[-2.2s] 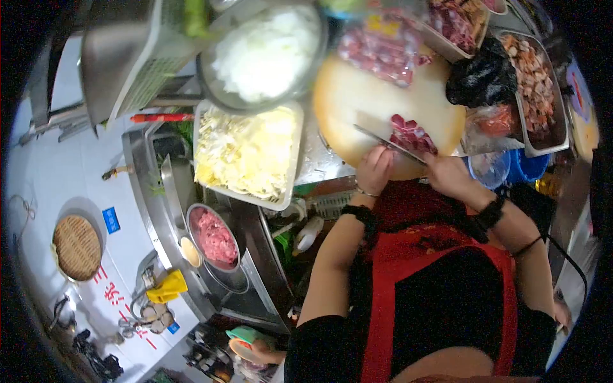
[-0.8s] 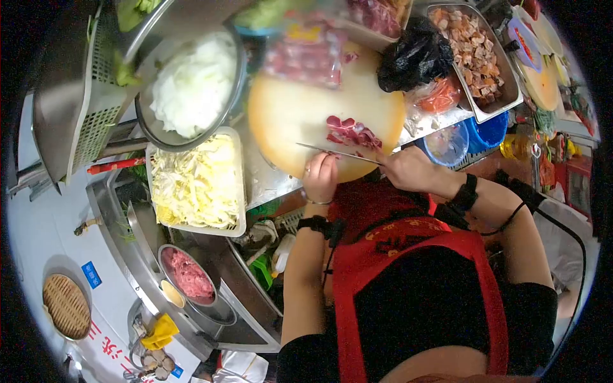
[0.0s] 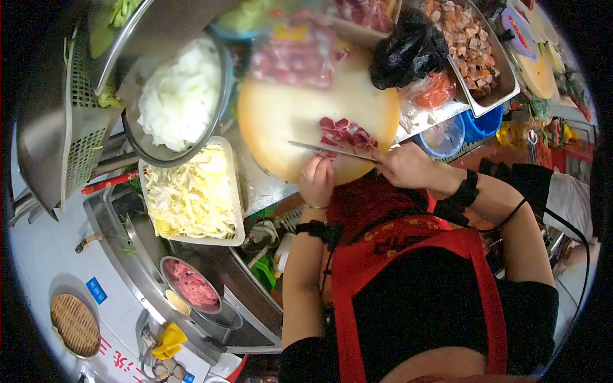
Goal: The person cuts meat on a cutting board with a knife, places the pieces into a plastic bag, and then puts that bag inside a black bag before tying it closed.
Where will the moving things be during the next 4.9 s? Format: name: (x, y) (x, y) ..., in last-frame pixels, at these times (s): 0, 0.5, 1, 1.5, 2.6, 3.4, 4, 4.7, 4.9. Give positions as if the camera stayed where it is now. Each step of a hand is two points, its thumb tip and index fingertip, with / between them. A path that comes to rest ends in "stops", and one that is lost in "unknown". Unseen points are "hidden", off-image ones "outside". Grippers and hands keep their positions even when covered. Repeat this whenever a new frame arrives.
steel cleaver with dark handle: (333, 150) (315, 153) (312, 152) (333, 145) (324, 153) (340, 146) (342, 151) (307, 150) (322, 144)
right hand: (383, 169)/(373, 154) (368, 170)/(347, 147) (359, 169)/(348, 152) (378, 169)/(375, 159) (377, 172)/(371, 161) (386, 168)/(380, 152) (389, 171)/(378, 155) (356, 170)/(352, 159) (366, 165)/(365, 154)

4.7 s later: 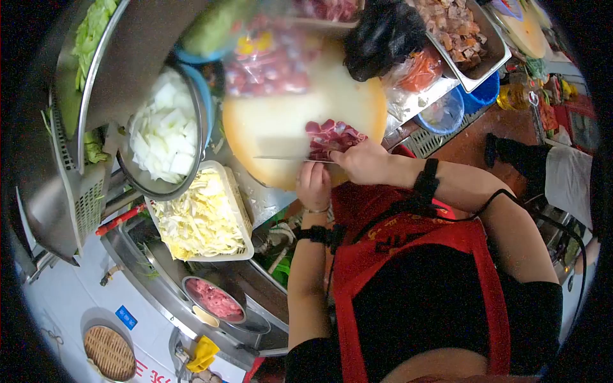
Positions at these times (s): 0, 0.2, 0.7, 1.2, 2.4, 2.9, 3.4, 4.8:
steel cleaver with dark handle: (297, 159) (310, 151) (368, 152) (391, 163) (378, 125) (446, 48) (398, 120) (391, 134)
pile of red meat slices: (334, 136) (334, 136) (356, 139) (341, 136) (341, 90) (337, 5) (329, 1) (329, 1)
left hand: (323, 166)/(319, 162) (315, 162)/(309, 158) (339, 151)/(342, 142) (319, 84)/(324, 70) (358, 84)/(338, 67) outside outside outside
right hand: (349, 170)/(344, 159) (358, 164)/(355, 152) (397, 157)/(384, 144) (437, 171)/(431, 155) (394, 160)/(387, 147) (464, 106)/(459, 94) (431, 165)/(426, 148) (419, 178)/(415, 164)

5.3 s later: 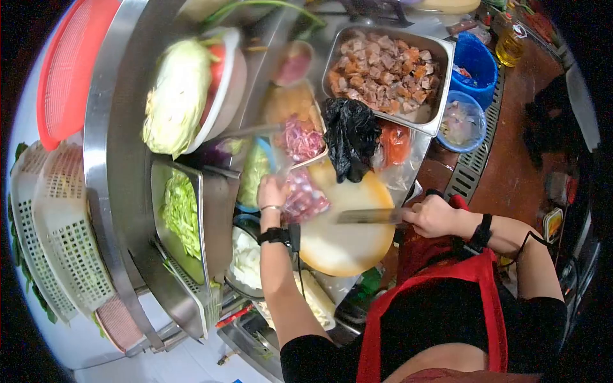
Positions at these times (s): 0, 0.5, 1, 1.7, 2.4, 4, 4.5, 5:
steel cleaver with dark handle: (370, 216) (352, 241) (343, 229) (290, 285) stops
clear plastic bag of meat with yellow label: (303, 196) (289, 238) (284, 293) (319, 304) (336, 272) (307, 303) (300, 337) (301, 344)
black plastic bag: (351, 137) (351, 137) (351, 137) (351, 137) (351, 137) (273, 227) (341, 269) (329, 243)
left hand: (288, 182)/(275, 179) (272, 230)/(272, 239) (279, 283)/(278, 279) (352, 299)/(344, 299) (382, 272)/(375, 264) (298, 272)/(297, 269) (290, 338)/(287, 335) (288, 326)/(289, 316)
right hand: (417, 226)/(409, 217) (399, 223)/(386, 220) (392, 213)/(379, 206) (341, 273)/(318, 269) (378, 247)/(373, 239) (315, 243)/(303, 229) (351, 262)/(338, 246) (320, 230)/(315, 227)

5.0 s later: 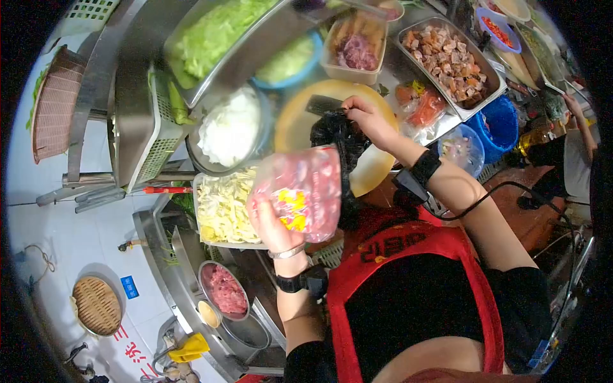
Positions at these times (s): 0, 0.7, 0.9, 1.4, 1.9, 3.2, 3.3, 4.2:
clear plastic bag of meat with yellow label: (302, 194) (305, 182) (303, 174) (342, 178) (320, 172) hidden hidden hidden
black plastic bag: (339, 139) (354, 134) (353, 141) (361, 134) (346, 146) (344, 148) (336, 144) (339, 176)
left hand: (257, 195)/(263, 185) (261, 170)/(268, 158) (254, 165)/(260, 151) (319, 157)/(325, 157) (274, 159)/(286, 144) (276, 207)/(246, 208) (250, 204)/(217, 208) (290, 148)/(284, 140)
right hand: (346, 116)/(342, 112) (374, 108)/(368, 102) (367, 131)/(366, 114) (370, 127)/(357, 112) (369, 143)/(349, 119) (391, 62)/(394, 55) (395, 41)/(399, 31) (314, 143)/(314, 136)

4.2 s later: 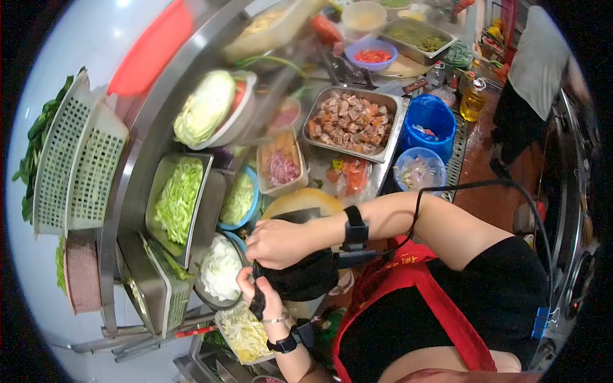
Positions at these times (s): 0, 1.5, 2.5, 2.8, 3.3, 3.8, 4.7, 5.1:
steel cleaver with dark handle: (299, 216) (299, 216) (299, 216) (293, 221) (311, 231) (322, 248) (320, 245) (312, 253)
black plastic bag: (302, 273) (302, 269) (339, 169) (327, 177) stops
small chunk of red meat: hidden hidden (294, 247) (286, 259) (309, 257) stops
left hand: (254, 272)/(251, 268) (250, 306)/(253, 304) (296, 246)/(296, 245) (291, 260)/(289, 258) (315, 267)/(311, 262) (319, 260)/(314, 258) stops
right hand: (263, 264)/(261, 259) (294, 252)/(281, 250) (337, 140)/(343, 123) (332, 233)/(320, 227) (345, 238)/(336, 227) (357, 244)/(348, 237) (357, 242)/(349, 238) (350, 250)/(343, 247)

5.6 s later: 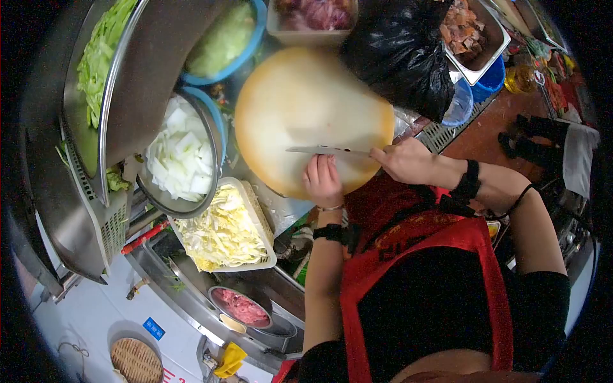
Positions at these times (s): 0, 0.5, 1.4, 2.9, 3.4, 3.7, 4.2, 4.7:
steel cleaver with dark handle: (330, 150) (323, 150) (319, 149) (325, 155) (299, 155) (322, 154) (306, 154) (322, 158)
right hand: (388, 167)/(379, 152) (376, 163)/(370, 155) (371, 162)/(365, 152) (381, 169)/(374, 159) (346, 162)/(335, 147) (378, 167)/(366, 153) (356, 167)/(346, 153) (383, 175)/(368, 160)

